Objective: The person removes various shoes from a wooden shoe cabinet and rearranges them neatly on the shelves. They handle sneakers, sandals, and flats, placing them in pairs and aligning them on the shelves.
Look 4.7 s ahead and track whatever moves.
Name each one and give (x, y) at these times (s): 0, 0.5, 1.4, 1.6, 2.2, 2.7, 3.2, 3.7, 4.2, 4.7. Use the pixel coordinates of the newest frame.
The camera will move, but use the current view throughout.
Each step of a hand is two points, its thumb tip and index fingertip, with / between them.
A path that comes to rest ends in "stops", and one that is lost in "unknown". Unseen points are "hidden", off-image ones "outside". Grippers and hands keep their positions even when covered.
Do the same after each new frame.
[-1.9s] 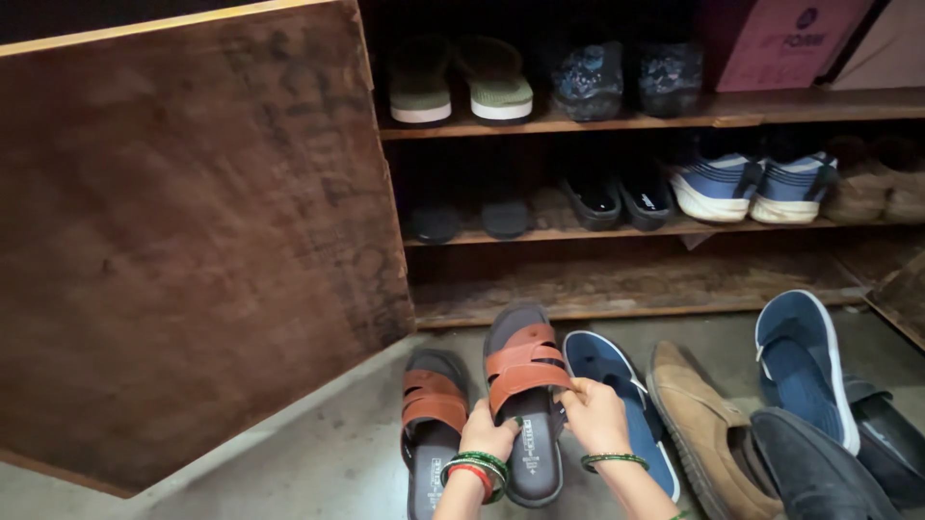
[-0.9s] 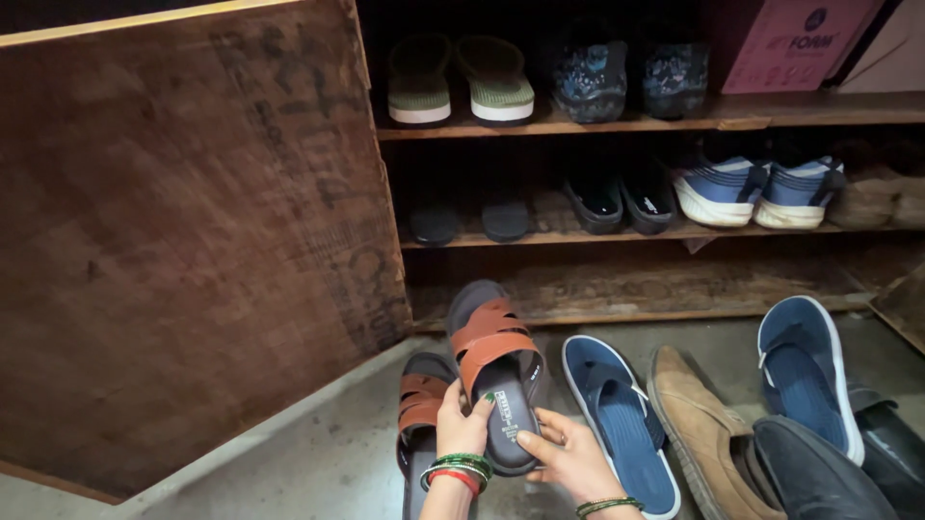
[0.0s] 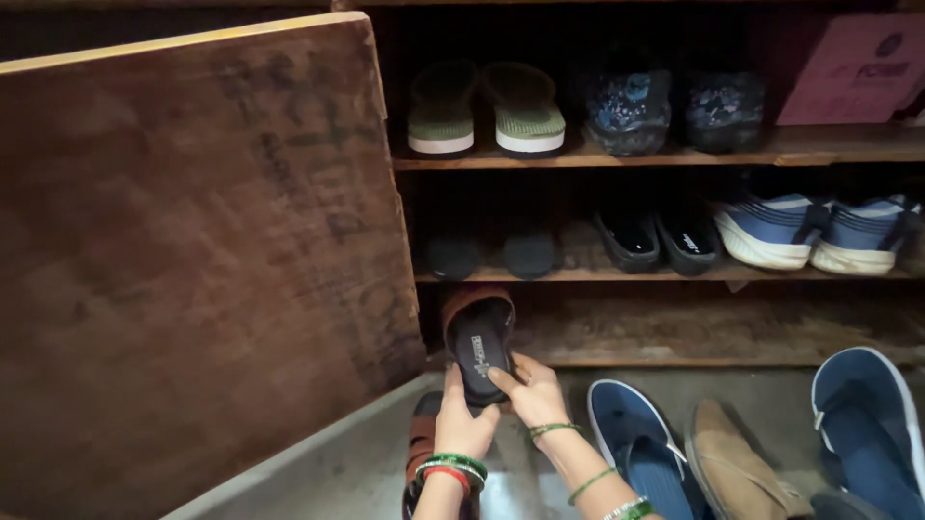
brown-strapped black sandal: (478, 332) (463, 313) (449, 311) stops
brown-strapped black sandal: (422, 459) (422, 459) (422, 459) (422, 459) (422, 459) (422, 459) (422, 459) (422, 459) (431, 478) (486, 489)
left hand: (491, 405)/(453, 360) (470, 359)/(442, 319) (453, 360)/(431, 319) (455, 358)/(430, 318) (488, 381)/(453, 342) (466, 459)/(435, 403) (457, 470)/(433, 408) (458, 460)/(434, 409) (460, 463)/(425, 408) (463, 466)/(432, 413)
right hand: (493, 372)/(496, 356) (473, 328)/(491, 312) (456, 323)/(480, 317) (459, 329)/(481, 317) (482, 369)/(508, 354) (479, 421)/(501, 400) (478, 463)/(503, 439) (466, 511)/(472, 483) (471, 506)/(472, 503) (520, 486)/(521, 476)

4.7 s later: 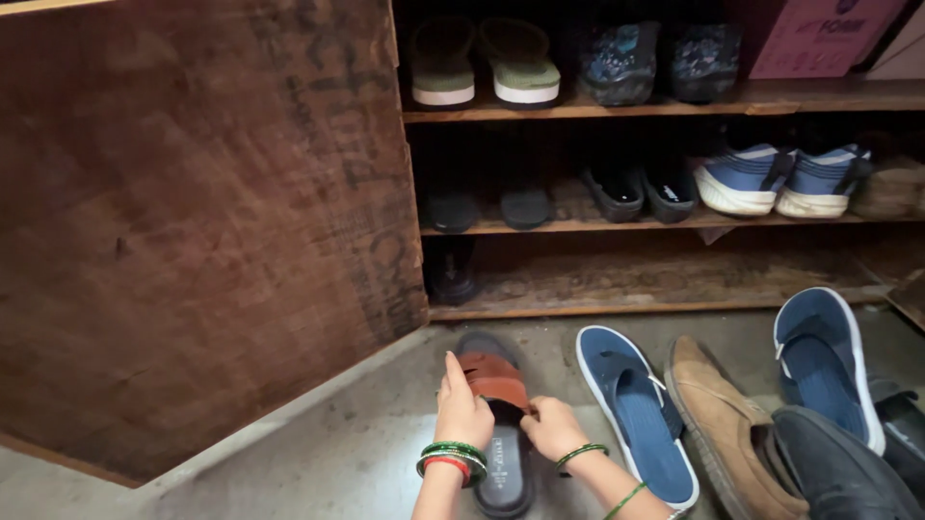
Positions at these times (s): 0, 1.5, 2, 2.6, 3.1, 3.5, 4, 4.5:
brown-strapped black sandal: (494, 422) (521, 354) (533, 324) (533, 294) (526, 263) (521, 261) stops
left hand: (474, 399)/(444, 355) (508, 389)/(504, 370) (523, 383)/(510, 352) (529, 364)/(510, 334) (520, 309)/(500, 282) (504, 292)/(494, 271) (483, 284)/(438, 277) (480, 299)/(439, 286)
right hand: (525, 419)/(525, 411) (546, 410)/(549, 400) (553, 399)/(563, 372) (551, 352)/(558, 333) (539, 293)/(543, 278) (528, 286)/(535, 269) (515, 301)/(542, 272) (517, 307)/(540, 275)

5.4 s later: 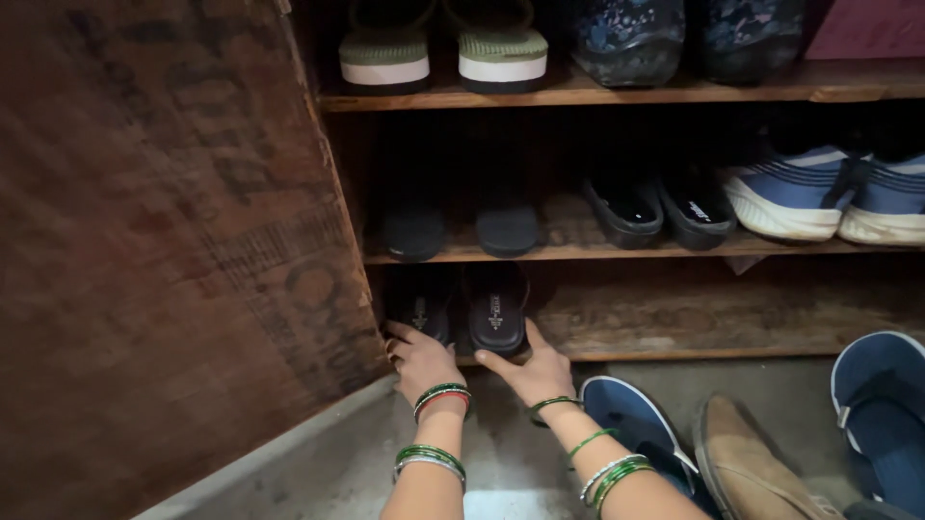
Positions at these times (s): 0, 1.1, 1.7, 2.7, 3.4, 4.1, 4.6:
blue flip-flop with white sole: (643, 441) (643, 441) (643, 441) (661, 505) (639, 484) (650, 427) (649, 405)
left hand: (451, 346)/(384, 323) (453, 340)/(409, 332) (453, 349)/(403, 337) (653, 511)/(621, 500) (623, 477)/(600, 460) (629, 422)/(608, 409) (643, 416)/(601, 392)
right hand: (473, 352)/(513, 305) (472, 356)/(509, 337) (482, 365)/(519, 339) (668, 519)/(673, 457) outside/(688, 464) (730, 506)/(736, 458) (726, 490)/(701, 441)

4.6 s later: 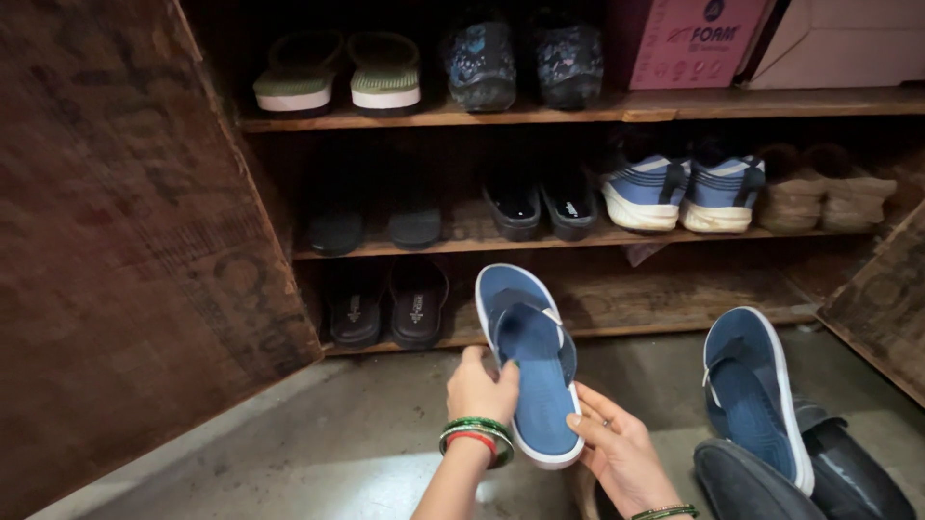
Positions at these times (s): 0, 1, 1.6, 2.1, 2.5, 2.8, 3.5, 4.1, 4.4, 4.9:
blue flip-flop with white sole: (529, 364) (538, 343) (542, 332) (547, 297) (549, 284) (547, 290) (547, 287) stops
left hand: (512, 367)/(487, 355) (531, 393)/(521, 361) (542, 407)/(521, 352) (545, 360)/(523, 311) (543, 320)/(523, 281) (544, 324)/(522, 285) (546, 326)/(516, 293) (564, 347)/(531, 311) (627, 363)/(578, 313) (782, 410)/(723, 359)
right hand: (576, 418)/(568, 388) (552, 425)/(567, 374) (557, 421)/(569, 363) (561, 366)/(568, 316) (559, 327)/(564, 286) (561, 328)/(562, 285) (562, 332)/(565, 291) (582, 347)/(595, 305) (646, 367)/(667, 335) (801, 417)/(827, 398)

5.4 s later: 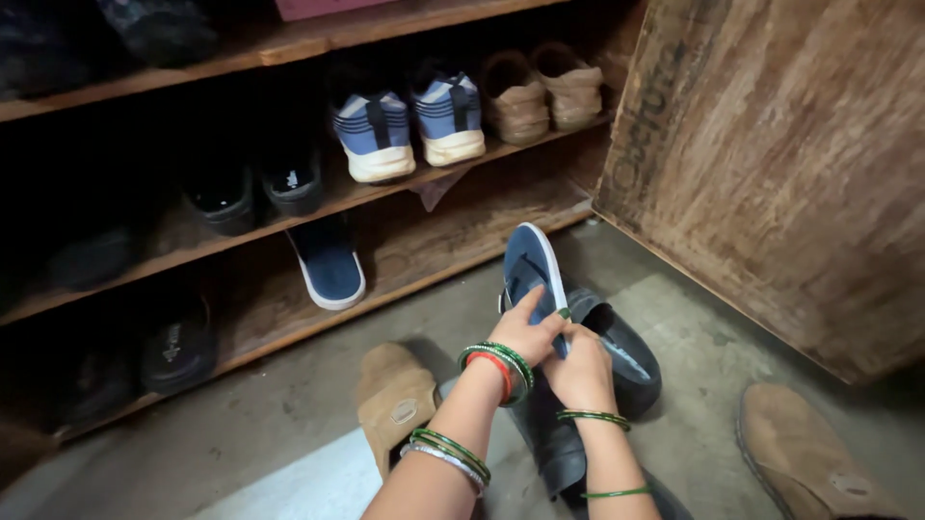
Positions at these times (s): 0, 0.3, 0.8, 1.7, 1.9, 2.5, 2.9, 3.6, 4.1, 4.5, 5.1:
blue flip-flop with white sole: (533, 289) (532, 292) (533, 290) (541, 264) (533, 258) (451, 287) (432, 298) (315, 338) (287, 347) (243, 328) (261, 301)
left hand: (566, 315)/(540, 287) (573, 315)/(551, 295) (567, 307)/(554, 302) (574, 296)/(554, 264) (555, 298)/(548, 290) (435, 330)/(408, 317) (431, 350)/(419, 331) (305, 396)/(304, 373) (264, 410)/(260, 383) (226, 396)/(210, 358) (237, 346)/(208, 309)
right hand: (546, 348)/(555, 327) (546, 349)/(560, 326) (547, 351)/(565, 326) (562, 328)/(577, 313) (555, 313)/(561, 299) (483, 329)/(472, 319) (461, 335)/(450, 329) (349, 415)/(362, 348) (314, 429)/(321, 370) (257, 388)/(270, 346) (260, 334)/(272, 296)

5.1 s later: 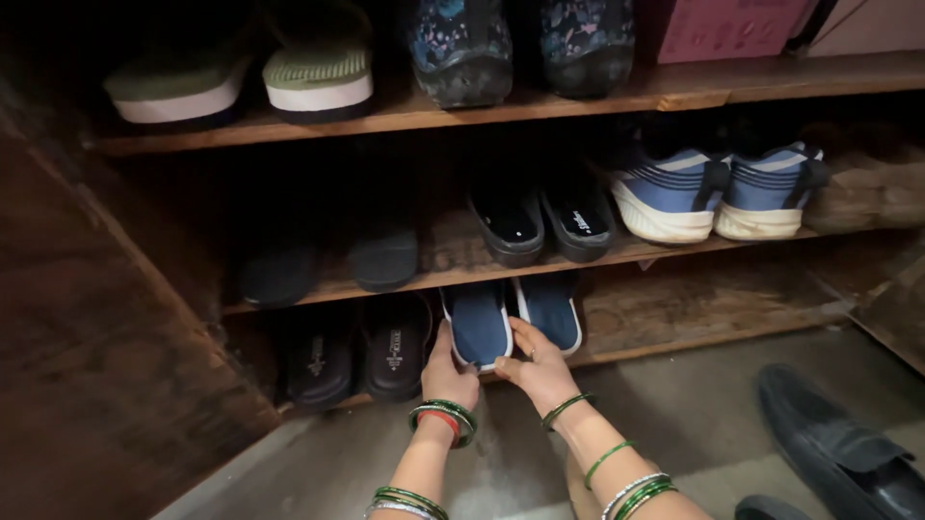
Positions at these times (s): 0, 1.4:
left hand: (468, 366)/(444, 317) (493, 365)/(437, 316)
right hand: (500, 361)/(506, 321) (531, 349)/(567, 321)

